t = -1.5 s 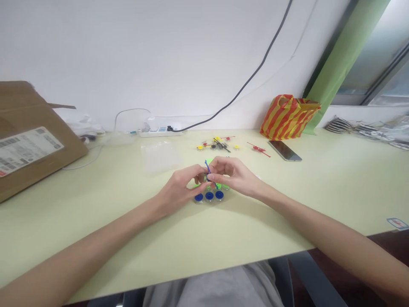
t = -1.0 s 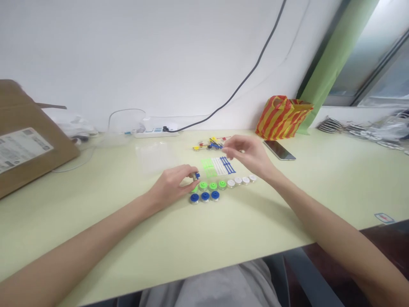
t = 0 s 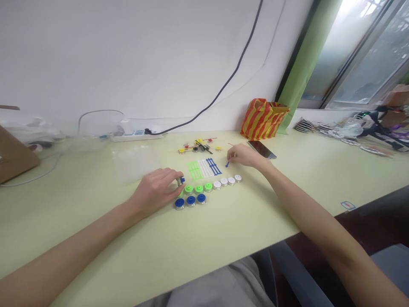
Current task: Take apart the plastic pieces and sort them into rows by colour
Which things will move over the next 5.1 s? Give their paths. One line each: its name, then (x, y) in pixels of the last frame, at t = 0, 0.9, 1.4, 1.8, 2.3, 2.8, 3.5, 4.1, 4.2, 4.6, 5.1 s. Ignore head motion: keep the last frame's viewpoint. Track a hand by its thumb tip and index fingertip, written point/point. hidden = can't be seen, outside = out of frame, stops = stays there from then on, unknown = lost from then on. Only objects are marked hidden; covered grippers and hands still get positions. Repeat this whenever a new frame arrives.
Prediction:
blue plastic stick: (228, 162) (229, 161) (225, 163) (222, 165) (220, 165) stops
left hand: (183, 184)/(184, 180) (183, 184)/(185, 180) (184, 184)/(184, 180) (184, 184)/(184, 180) (184, 184)/(185, 180) (184, 183)/(185, 180) (184, 184)/(185, 181) (188, 188)/(185, 179) (189, 189)/(185, 179) (192, 193)/(188, 182) (191, 190)/(190, 182)
right hand: (233, 161)/(230, 162) (230, 158)/(229, 159) (224, 162)/(223, 163) (219, 163)/(219, 164) (219, 163)/(219, 165) (218, 163)/(219, 165) (218, 161)/(220, 165) (210, 156)/(208, 161) (199, 170)/(199, 172) (190, 185)/(189, 185) (188, 185)/(191, 186)

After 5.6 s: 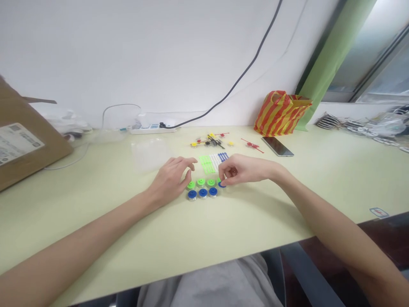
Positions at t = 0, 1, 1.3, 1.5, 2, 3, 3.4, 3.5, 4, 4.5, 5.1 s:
red plastic stick: (249, 142) (249, 142) (249, 142) (249, 142) (249, 142) (249, 142) (249, 142) (249, 142) (251, 143) (251, 137) (197, 157)
red plastic wheel: (249, 144) (249, 144) (249, 144) (249, 144) (249, 144) (249, 144) (249, 144) (249, 144) (252, 144) (254, 138) (196, 164)
left hand: (191, 171)/(198, 166) (190, 172)/(198, 173) (195, 179)/(203, 178) (195, 179)/(205, 177) (194, 179)/(205, 179) (193, 177)/(201, 179) (193, 178)/(202, 181) (193, 178)/(201, 181) (193, 179)/(202, 180) (193, 178)/(201, 180) (202, 179)/(201, 163)
right hand: (224, 186)/(226, 185) (230, 153)/(232, 157) (233, 151)/(232, 155) (233, 150)/(230, 153) (234, 153)/(230, 155) (238, 153)/(232, 153) (254, 142)/(247, 137) (255, 141)/(250, 137) (249, 145)/(248, 144) (252, 139)/(251, 139) (198, 173)/(203, 172)

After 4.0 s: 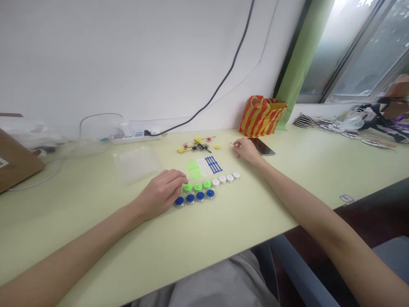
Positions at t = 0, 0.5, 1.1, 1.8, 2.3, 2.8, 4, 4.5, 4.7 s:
red plastic stick: (236, 146) (235, 140) (181, 168) (180, 176) (186, 178) (188, 189) (187, 189) (188, 191) (190, 193)
red plastic wheel: (237, 147) (238, 141) (182, 177) (180, 183) hidden hidden (186, 192) (185, 194) (186, 196)
left hand: (180, 186)/(189, 187) (180, 185)/(188, 186) (188, 185)/(187, 169) (177, 177)/(183, 179) (176, 183)/(183, 191) (183, 189)/(187, 191) (191, 193)/(191, 191) (192, 195)/(191, 195) (192, 198)/(193, 199)
right hand: (235, 148)/(234, 147) (237, 142)/(236, 142) (183, 180)/(188, 178) (180, 193)/(187, 198) (188, 194)/(190, 201) (194, 193)/(191, 199) (196, 192)/(197, 198) (203, 194)/(194, 201) (206, 196)/(194, 204)

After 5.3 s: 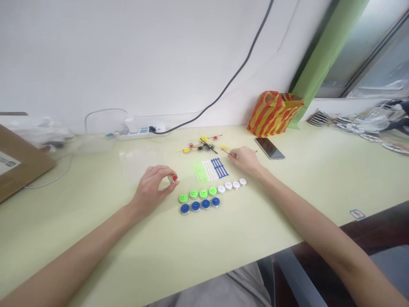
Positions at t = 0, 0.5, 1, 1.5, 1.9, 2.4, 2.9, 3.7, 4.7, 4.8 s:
red plastic stick: (231, 154) (233, 155) (234, 160) (231, 161) (233, 155) (225, 161) (229, 161) (233, 158) (230, 161) (230, 161)
right hand: (232, 155)/(231, 159) (235, 158)/(233, 150) (239, 157)/(232, 156) (237, 159)/(235, 161) (239, 157)/(233, 157) (222, 159)/(220, 161) (223, 161)/(223, 164) (228, 157)/(227, 161) (226, 162)/(224, 166) (226, 163)/(224, 166)

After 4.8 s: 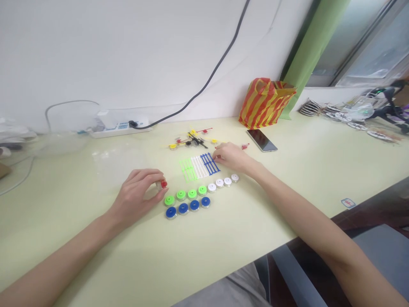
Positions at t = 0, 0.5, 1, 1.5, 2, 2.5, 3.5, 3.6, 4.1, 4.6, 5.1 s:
red plastic wheel: (164, 183) (163, 184) (162, 184) (163, 184) (163, 184) (164, 184) (163, 183) (162, 181) (170, 194) (173, 199) (223, 203)
left hand: (165, 185)/(165, 183) (165, 185)/(164, 183) (164, 185)/(163, 183) (165, 185)/(164, 184) (165, 185)/(165, 184) (166, 185)/(165, 183) (164, 183)/(165, 181) (162, 183)/(165, 180) (167, 192)/(170, 192) (172, 201)/(172, 193) (156, 185)/(160, 173)
right hand: (216, 159)/(214, 163) (225, 151)/(222, 154) (222, 153)/(221, 156) (218, 158)/(218, 161) (217, 158)/(218, 162) (218, 157)/(217, 160) (247, 136)/(240, 137) (247, 137)/(240, 138) (174, 190)/(169, 192) (176, 194)/(174, 198) (228, 200)/(228, 207)

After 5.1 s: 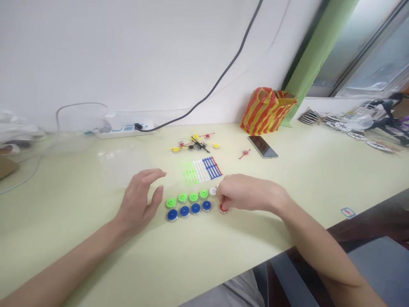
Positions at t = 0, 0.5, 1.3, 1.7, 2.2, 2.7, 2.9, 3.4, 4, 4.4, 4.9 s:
red plastic stick: (244, 154) (244, 154) (243, 152) (221, 141) (176, 190) (173, 198) (176, 202) (166, 215) (172, 224) (177, 224) (203, 157)
red plastic wheel: (245, 153) (245, 153) (231, 145) (223, 141) (180, 191) (180, 198) (181, 202) (171, 216) (177, 223) (181, 222) (168, 203)
left hand: (159, 187)/(164, 175) (161, 187)/(164, 176) (160, 187)/(164, 175) (162, 187)/(167, 179) (177, 200)/(177, 186) (177, 201)/(179, 200) (179, 206)/(177, 205) (174, 214)/(174, 211) (177, 224)/(181, 221) (180, 224)/(182, 224) (170, 202)/(167, 204)
right hand: (229, 205)/(228, 212) (224, 201)/(219, 207) (250, 155)/(243, 153) (224, 146)/(218, 139) (180, 196)/(173, 187) (173, 197)/(178, 199) (174, 203)/(174, 211) (167, 220)/(157, 217) (180, 225)/(171, 223) (181, 228)/(178, 225) (209, 158)/(210, 161)

